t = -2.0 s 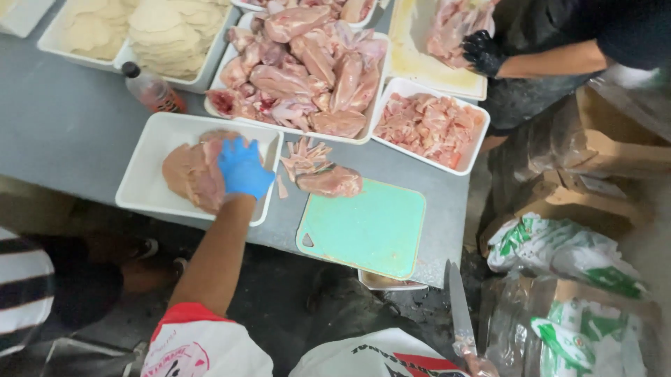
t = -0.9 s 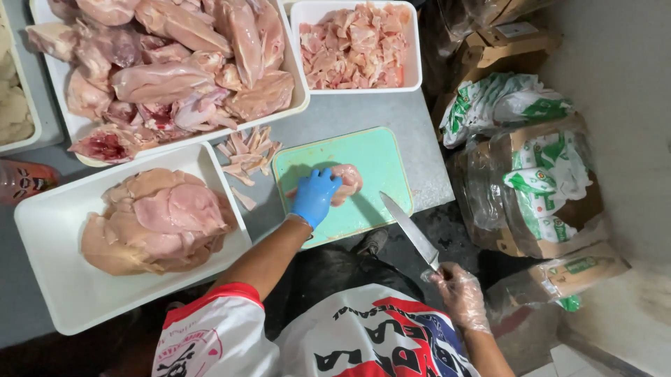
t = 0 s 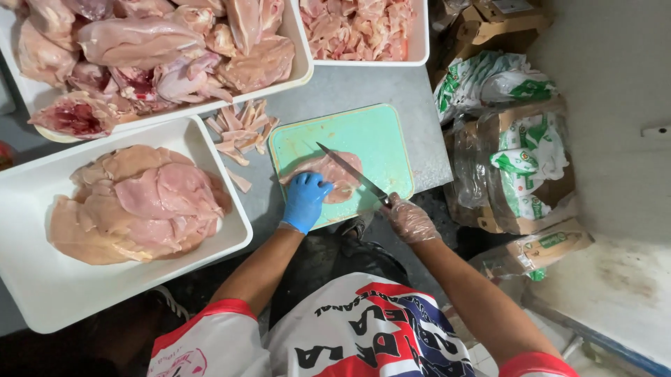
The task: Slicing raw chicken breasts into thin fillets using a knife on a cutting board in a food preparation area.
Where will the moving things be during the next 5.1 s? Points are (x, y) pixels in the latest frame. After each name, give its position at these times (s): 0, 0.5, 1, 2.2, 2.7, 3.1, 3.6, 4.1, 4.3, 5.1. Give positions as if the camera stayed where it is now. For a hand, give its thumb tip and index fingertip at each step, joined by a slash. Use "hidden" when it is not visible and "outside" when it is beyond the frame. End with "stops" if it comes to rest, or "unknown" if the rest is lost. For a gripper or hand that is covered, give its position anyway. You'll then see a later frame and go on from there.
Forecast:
large kitchen knife: (354, 174) (356, 170) (348, 177) (407, 212) (403, 212) (400, 203) (430, 217) (430, 222) (431, 218) (394, 213)
raw chicken breast: (329, 176) (332, 179) (326, 165) (325, 155) stops
small chicken tenderloin: hidden hidden (308, 178) (379, 186) (380, 186) (382, 184) (357, 167) (362, 172) (362, 172) (385, 176)
left hand: (325, 187)/(328, 188) (331, 191)/(331, 185) (323, 180)/(315, 174) (375, 178)/(367, 166) (374, 177)/(364, 168) (375, 173)/(366, 166) (383, 179)/(389, 173) (378, 50)/(393, 40) (359, 137)/(350, 129) (380, 191)/(375, 168)
right hand: (380, 208)/(390, 203) (376, 211)/(388, 201) (361, 212)/(371, 211) (407, 256)/(414, 250) (412, 257)/(417, 249) (404, 242)/(412, 235) (425, 262)/(428, 258) (428, 266)/(429, 264) (429, 262)/(430, 260) (406, 245)/(399, 245)

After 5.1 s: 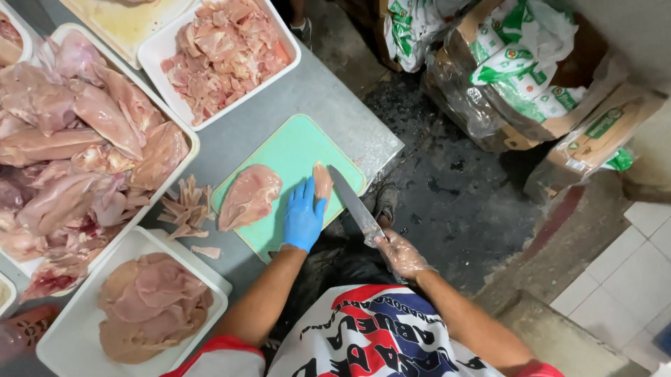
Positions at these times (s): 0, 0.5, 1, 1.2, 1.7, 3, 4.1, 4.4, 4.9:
large kitchen knife: (356, 207) (344, 199) (341, 220) (343, 227) (346, 242) (353, 210) (344, 207) (355, 224) (357, 236)
left hand: (324, 198)/(311, 179) (330, 192)/(322, 168) (330, 192)/(321, 167) (330, 191)/(321, 167) (329, 190)/(322, 167) (325, 180)/(317, 174) (316, 183)/(311, 176) stops
right hand: (377, 236)/(380, 234) (356, 227)/(356, 231) (349, 245)/(346, 250) (354, 251)/(352, 257) (367, 266)/(369, 273) (372, 241)/(378, 245) (362, 236)/(369, 241) (374, 252)/(383, 257) (379, 265)/(388, 267)

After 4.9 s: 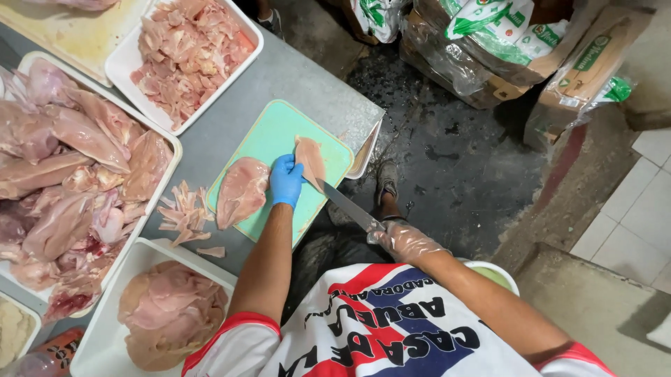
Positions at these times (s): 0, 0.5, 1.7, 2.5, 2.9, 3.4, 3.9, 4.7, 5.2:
large kitchen knife: (348, 207) (352, 187) (387, 162) (352, 193) (342, 188) (322, 171) (323, 184) (321, 199) (317, 218)
raw chicken breast: (242, 191) (242, 191) (242, 191) (294, 188) (302, 177) stops
small chicken tenderloin: (309, 161) (312, 161) (280, 123) stops
left hand: (300, 165)/(294, 158) (314, 157)/(302, 157) (279, 151)/(259, 125) (297, 214)/(265, 190) (314, 192)/(303, 165) (320, 191)/(308, 164) (322, 189)/(312, 162) stops
right hand: (373, 230)/(384, 232) (377, 218)/(385, 219) (411, 195)/(412, 198) (377, 221)/(384, 222) (366, 211)/(369, 225) (350, 187)/(356, 198) (346, 190)/(357, 194) (335, 205)/(350, 211) (329, 225)/(346, 230)

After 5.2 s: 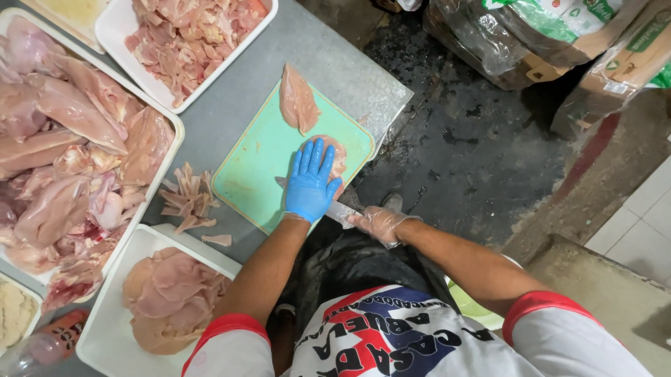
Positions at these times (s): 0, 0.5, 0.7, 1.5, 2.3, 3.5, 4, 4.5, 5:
large kitchen knife: (333, 209) (357, 262) (379, 271) (311, 263) (359, 185) (350, 183) (348, 198) (327, 201) (325, 237)
raw chicken breast: (321, 164) (317, 167) (315, 169) (307, 184) (316, 170) (318, 164) (323, 165) (317, 166) (321, 174)
thin chicken fillet: hidden hidden hidden (254, 174) (298, 82) stops
left hand: (340, 179)/(333, 148) (330, 175)/(318, 142) (304, 148)/(299, 143) (249, 177)/(245, 163) (336, 183)/(324, 153) (337, 191)/(334, 158) (337, 192)/(336, 160) (336, 189)/(333, 157) (335, 188)/(333, 156)
right hand: (347, 219)/(364, 223) (393, 272)/(403, 260) (418, 293)/(429, 287) (343, 270)/(363, 281) (380, 214)/(380, 230) (363, 196)/(379, 197) (362, 207)/(375, 213) (331, 207)/(345, 213) (345, 254)/(354, 255)

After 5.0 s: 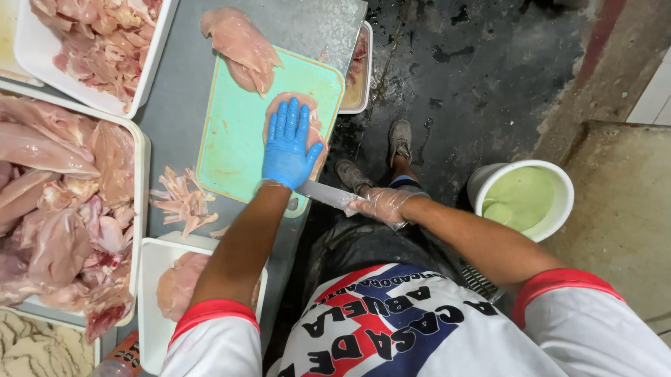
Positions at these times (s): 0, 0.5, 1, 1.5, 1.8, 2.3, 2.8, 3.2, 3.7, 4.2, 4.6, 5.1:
large kitchen knife: (326, 195) (354, 224) (315, 168) (292, 175) (326, 227) (344, 147) (342, 133) (326, 113) (336, 131) (329, 142) (316, 154) (335, 168)
raw chicken breast: (294, 128) (297, 139) (292, 146) (292, 146) (292, 146) (292, 146) (294, 135) (296, 133) (294, 133) (296, 130) (289, 130) (296, 134)
thin chicken fillet with tail: hidden hidden (243, 145) (239, 147) (224, 128) (254, 35) stops
left hand: (323, 143)/(307, 108) (305, 117)/(289, 108) (231, 146)/(226, 135) (223, 153)/(218, 138) (216, 145)/(203, 130) (233, 58)/(201, 37) (323, 148)/(302, 114) (325, 151)/(307, 116) (324, 149)/(308, 116) stops
right hand: (350, 205)/(363, 204) (392, 239)/(407, 227) (349, 194)/(363, 196) (317, 196)/(339, 196) (366, 231)/(393, 235) (366, 179)/(373, 186) (366, 156)/(378, 179) (355, 132)/(369, 155) (358, 139)/(375, 147) (340, 150)/(357, 154) (322, 159)/(340, 164) (352, 177)/(371, 182)

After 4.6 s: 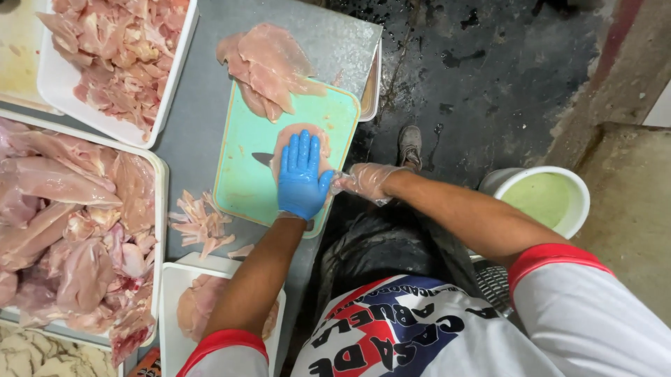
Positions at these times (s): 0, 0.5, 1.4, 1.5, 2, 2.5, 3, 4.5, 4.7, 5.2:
large kitchen knife: (329, 180) (349, 194) (339, 236) (344, 242) (363, 251) (299, 203) (325, 239) (305, 241) (355, 246) (323, 233)
raw chicken breast: (302, 157) (309, 161) (308, 163) (308, 166) (304, 166) (298, 185) stops
wide thin chicken fillet: hidden hidden hidden hidden (282, 163) (259, 201) (248, 213) (224, 221) (204, 212) (142, 200)
left hand: (332, 169)/(317, 140) (332, 172)/(321, 141) (335, 172)/(318, 138) (335, 174)/(318, 138) (266, 145)/(263, 141) (232, 187)/(221, 185) (216, 200)/(211, 201) (199, 215)/(193, 217) (186, 208)/(180, 209) (109, 198)/(85, 199)
right hand: (336, 186)/(354, 188) (367, 204)/(385, 206) (362, 254)/(380, 257) (372, 260)/(390, 258) (397, 275)/(417, 264) (322, 230)/(343, 224) (350, 259)/(373, 247) (332, 261)/(354, 244) (403, 259)/(425, 248) (372, 253)/(383, 250)

